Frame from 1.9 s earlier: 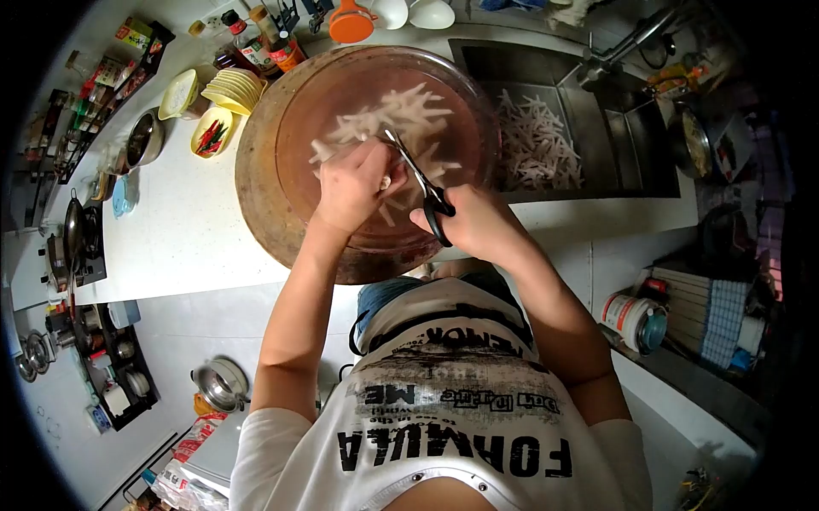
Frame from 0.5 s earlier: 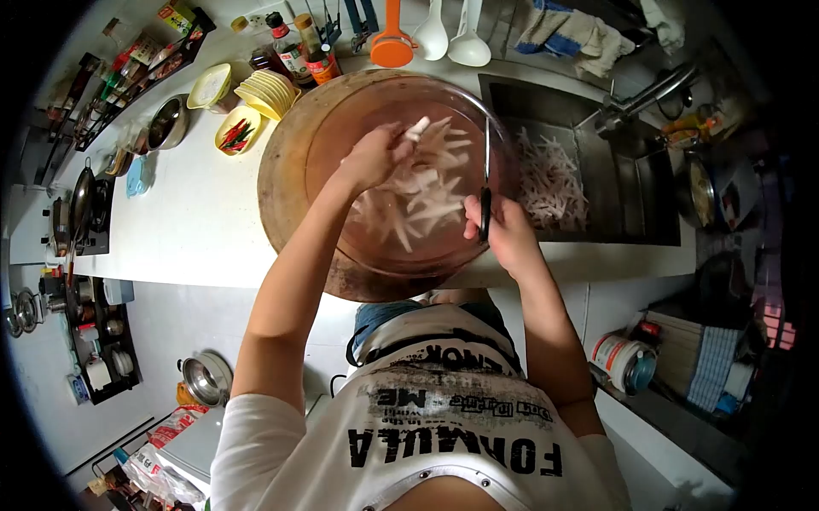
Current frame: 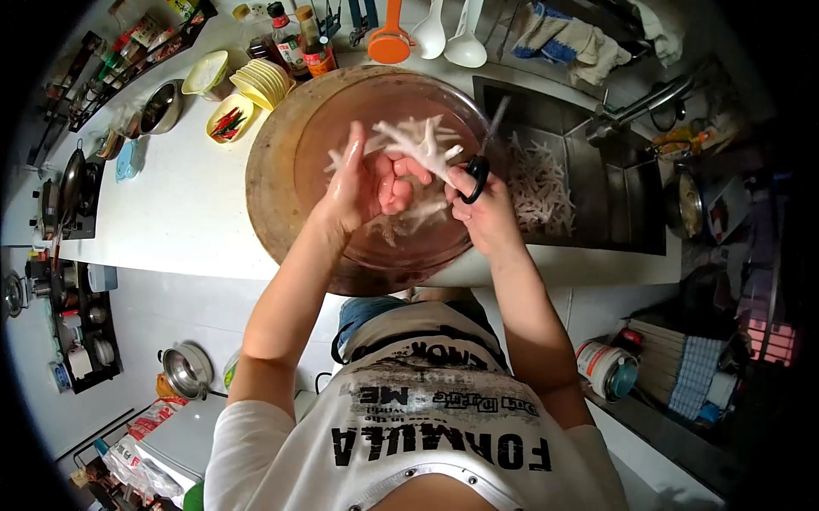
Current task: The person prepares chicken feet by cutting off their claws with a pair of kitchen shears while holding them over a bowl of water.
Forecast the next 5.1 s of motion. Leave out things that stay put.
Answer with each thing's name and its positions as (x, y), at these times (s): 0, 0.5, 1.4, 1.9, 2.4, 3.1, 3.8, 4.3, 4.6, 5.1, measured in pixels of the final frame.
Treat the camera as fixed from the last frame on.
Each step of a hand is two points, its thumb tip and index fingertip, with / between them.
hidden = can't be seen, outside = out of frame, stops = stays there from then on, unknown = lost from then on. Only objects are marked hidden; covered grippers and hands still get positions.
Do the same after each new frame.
black-handled kitchen shears: (482, 153) (443, 187) (443, 189) (448, 201) (455, 187) (466, 197) (458, 191) (458, 197) (460, 207) (453, 197)
pale raw chicken foot: (417, 148) (406, 160) (405, 160) (405, 168) (404, 169) (401, 175) (407, 185) (402, 187) (404, 187) (419, 193)
left hand: (364, 127)/(421, 163) (403, 142)/(414, 159) (405, 153)/(420, 168) (412, 156)/(417, 170) (420, 183)/(425, 170) (418, 184)/(420, 176) (428, 188)/(430, 168) (417, 195)/(428, 179) (415, 195)/(419, 188) (414, 189)/(419, 185)
right hand: (447, 177)/(448, 180) (434, 211)/(462, 213) (451, 223)/(470, 216) (446, 227)/(467, 228) (449, 218)/(479, 218) (455, 222)/(476, 233) (451, 223)/(485, 221) (461, 226)/(487, 225) (471, 233)/(488, 239) (449, 225)/(480, 225)

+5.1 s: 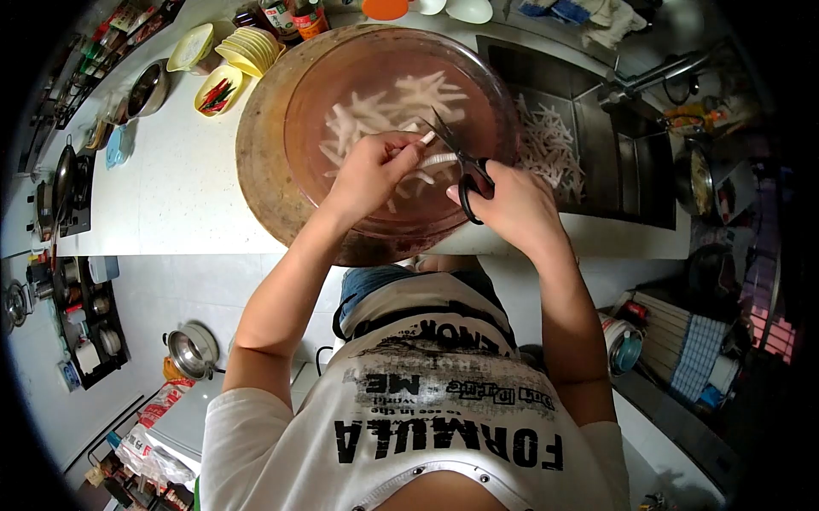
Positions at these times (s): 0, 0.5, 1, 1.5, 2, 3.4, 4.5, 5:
black-handled kitchen shears: (461, 157) (454, 165) (515, 158) (571, 159) (509, 155) (460, 149) (466, 146) (447, 156)
pale raw chicken foot: (422, 153) (425, 171) (444, 153) hidden hidden hidden hidden hidden
pale raw chicken foot: hidden hidden hidden hidden hidden (396, 127) (394, 147) (392, 133)
left hand: (417, 149)/(422, 145) (416, 165)/(419, 156) (445, 138)/(445, 136) (432, 95)/(440, 76) (413, 122)/(404, 102) (405, 131)/(414, 124) (395, 122)/(405, 128) (416, 141)/(415, 138)
right hand: (457, 189)/(491, 189) (460, 202)/(492, 191) (502, 175)/(513, 193) (552, 170)/(541, 196) (489, 173)/(489, 191) (460, 176)/(486, 186) (447, 166)/(466, 182) (443, 194)/(479, 195)

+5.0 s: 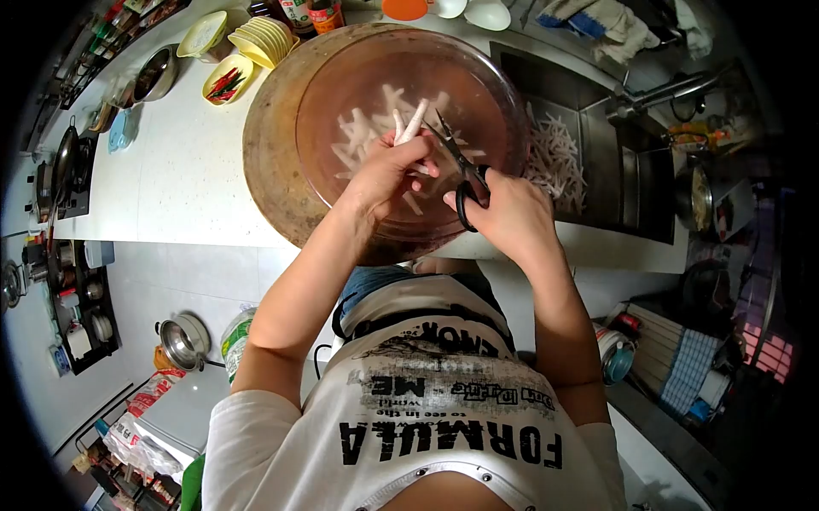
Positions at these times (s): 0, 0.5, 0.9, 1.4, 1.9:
black-handled kitchen shears: (461, 161) (471, 163) (448, 174) (451, 177) (473, 189)
left hand: (432, 143)/(430, 141) (418, 128)/(422, 136) (408, 125)/(420, 145) (412, 131)/(422, 158) (403, 128)/(419, 155)
right hand: (454, 198)/(489, 201) (463, 188)/(484, 200) (446, 210)/(480, 201) (468, 209)/(487, 205) (478, 214)/(496, 214)

